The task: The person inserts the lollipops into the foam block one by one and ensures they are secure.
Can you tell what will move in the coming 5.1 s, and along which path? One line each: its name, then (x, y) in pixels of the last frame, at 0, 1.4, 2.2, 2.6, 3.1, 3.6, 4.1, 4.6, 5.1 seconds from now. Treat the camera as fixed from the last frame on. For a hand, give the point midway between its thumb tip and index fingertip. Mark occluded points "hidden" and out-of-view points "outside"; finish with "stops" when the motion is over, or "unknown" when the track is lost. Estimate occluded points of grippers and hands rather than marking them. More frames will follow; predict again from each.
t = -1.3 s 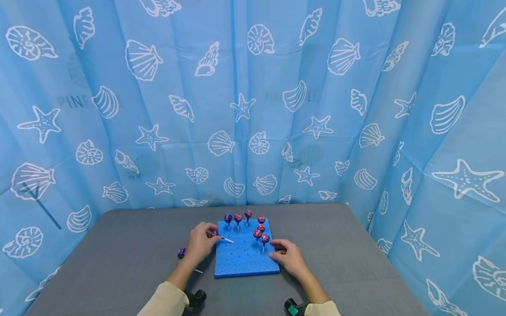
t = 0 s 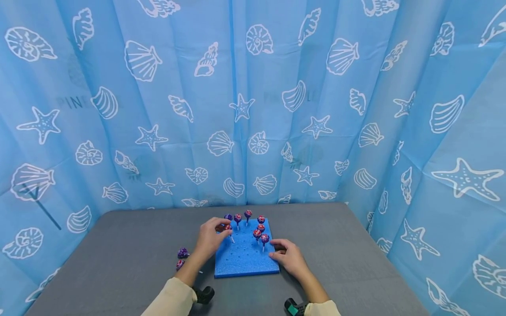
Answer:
purple and red wrapped lollipop: (183, 254) (183, 254) (183, 254) (183, 254) (183, 254) (183, 254) (185, 253) (190, 249) (198, 246)
left hand: (236, 227) (241, 230) (236, 232) (226, 236) (212, 242) (199, 248) (193, 251) (198, 247) (205, 244)

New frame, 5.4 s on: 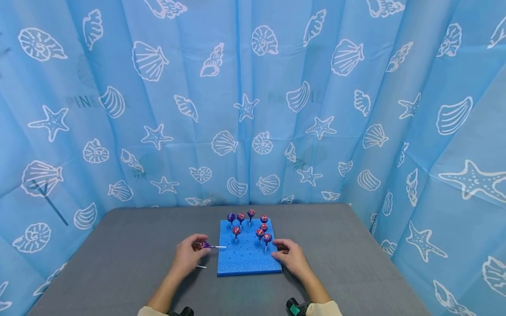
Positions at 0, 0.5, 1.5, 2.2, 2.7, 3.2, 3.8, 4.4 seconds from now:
purple and red wrapped lollipop: (206, 245) (211, 245) (219, 244) (226, 237) (231, 238) stops
left hand: (213, 244) (218, 244) (226, 244) (234, 237) (237, 238) (239, 239) (236, 239) (215, 247)

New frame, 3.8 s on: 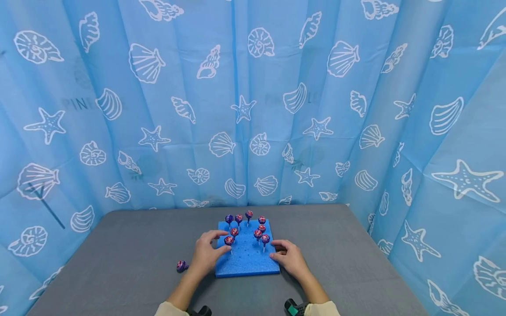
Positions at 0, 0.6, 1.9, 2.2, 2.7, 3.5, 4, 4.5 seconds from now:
purple and red wrapped lollipop: (182, 267) (182, 267) (182, 265) (183, 263) (190, 259) (208, 251) (221, 247) (231, 241)
left hand: (234, 240) (213, 248) (192, 265) (192, 263) (199, 260) (213, 250) (227, 247) (238, 240)

